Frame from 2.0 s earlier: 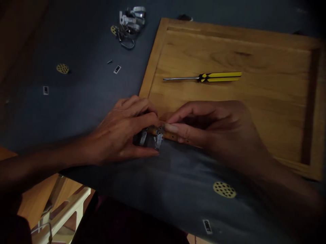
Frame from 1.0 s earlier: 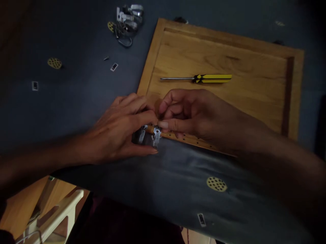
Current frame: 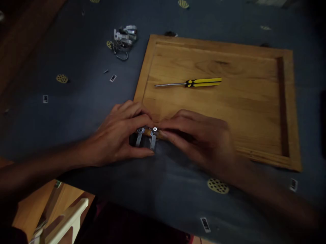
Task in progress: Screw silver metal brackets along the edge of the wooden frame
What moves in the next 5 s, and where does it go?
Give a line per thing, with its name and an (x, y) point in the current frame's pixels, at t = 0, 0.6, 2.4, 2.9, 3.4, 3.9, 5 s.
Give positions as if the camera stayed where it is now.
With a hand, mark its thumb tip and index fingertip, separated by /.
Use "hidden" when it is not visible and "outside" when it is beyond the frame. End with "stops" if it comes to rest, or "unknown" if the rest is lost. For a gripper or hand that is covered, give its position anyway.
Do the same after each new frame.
small silver screw: (155, 129) (155, 128) hidden (153, 136) (155, 137) (156, 137) hidden

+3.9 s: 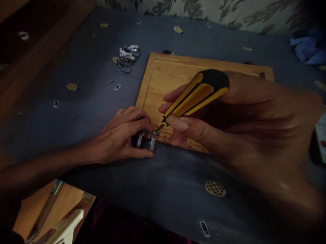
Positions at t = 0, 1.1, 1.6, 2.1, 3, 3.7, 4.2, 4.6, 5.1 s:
yellow and black screwdriver: hidden hidden hidden hidden (200, 109) (190, 102) (204, 98) (216, 94) (196, 105)

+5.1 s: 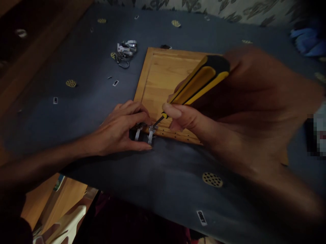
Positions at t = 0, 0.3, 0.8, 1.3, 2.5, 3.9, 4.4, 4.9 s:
yellow and black screwdriver: hidden (179, 94) (212, 59) (192, 92) (191, 95) stops
small silver screw: (110, 77) (110, 77) (110, 77) (110, 77) (145, 92) (154, 126) (159, 142) (160, 146)
right hand: (151, 110)/(196, 107) (157, 114)/(163, 104) (194, 60)/(216, 73) (192, 90)/(202, 82) (150, 86)/(155, 91) (153, 128)/(156, 136) (161, 138)/(159, 139) (163, 141)/(163, 147)

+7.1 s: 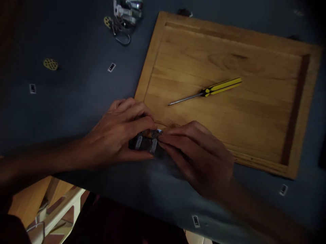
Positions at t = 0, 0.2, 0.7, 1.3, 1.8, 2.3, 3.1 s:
right hand: (163, 141)/(157, 144) (164, 142)/(156, 143) (164, 145)/(154, 143) (157, 138)/(152, 141) (166, 146)/(161, 146) (158, 138)/(149, 137) (157, 139)/(150, 135)

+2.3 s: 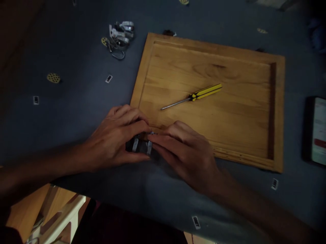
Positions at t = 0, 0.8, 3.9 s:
small silver screw: (150, 138) (151, 140) (158, 144)

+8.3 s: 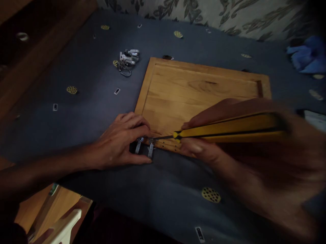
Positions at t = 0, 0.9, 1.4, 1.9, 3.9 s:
yellow and black screwdriver: (214, 131) (207, 133) (205, 138) (202, 144) (228, 127)
right hand: (177, 133)/(190, 135) (171, 135)/(186, 135) unknown

